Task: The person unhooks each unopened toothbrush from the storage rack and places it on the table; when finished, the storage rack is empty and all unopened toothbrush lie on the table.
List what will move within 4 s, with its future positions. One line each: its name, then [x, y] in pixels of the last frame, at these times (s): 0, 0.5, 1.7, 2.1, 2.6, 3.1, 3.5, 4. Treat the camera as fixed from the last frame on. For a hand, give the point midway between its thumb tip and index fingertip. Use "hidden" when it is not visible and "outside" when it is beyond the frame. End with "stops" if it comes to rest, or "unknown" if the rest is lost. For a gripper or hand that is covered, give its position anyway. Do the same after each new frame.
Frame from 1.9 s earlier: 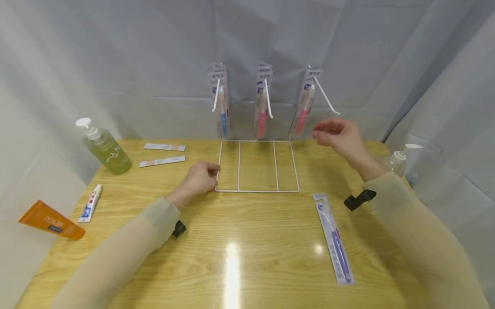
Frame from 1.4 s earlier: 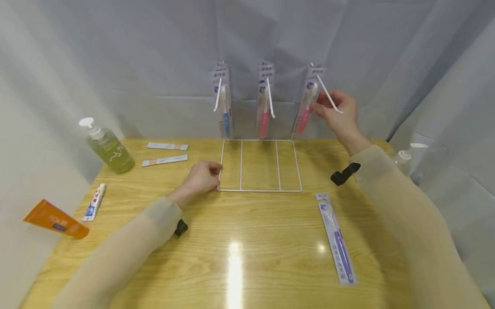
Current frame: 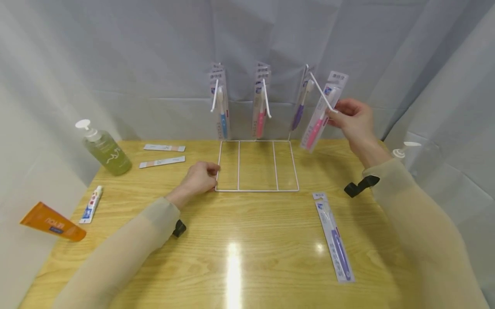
packaged pink toothbrush: [323, 114] [328, 142] [310, 223] [310, 235] stops
right hand: [319, 111] [325, 134] [301, 200] [297, 208] [301, 210] [309, 175] [311, 124] [299, 97]

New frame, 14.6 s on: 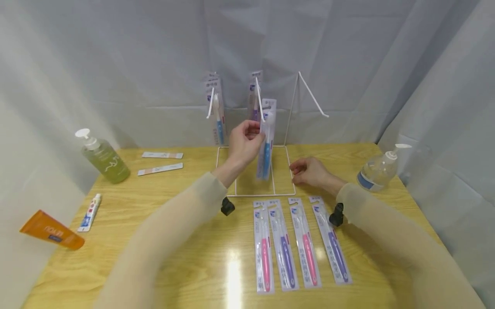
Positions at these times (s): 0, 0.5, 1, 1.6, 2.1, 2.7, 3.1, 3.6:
packaged blue toothbrush: [267, 142] [247, 177] [239, 222] [243, 244] [240, 248] stops
left hand: [256, 132] [237, 164] [231, 201] [235, 216] [230, 217] [242, 164] [248, 121] [247, 104]

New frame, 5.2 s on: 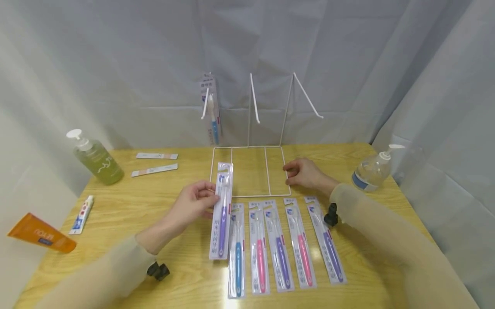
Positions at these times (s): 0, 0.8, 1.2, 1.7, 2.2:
packaged purple toothbrush: [221, 211] [217, 247] stops
left hand: [215, 195] [212, 226] [206, 215] [198, 148] [203, 121]

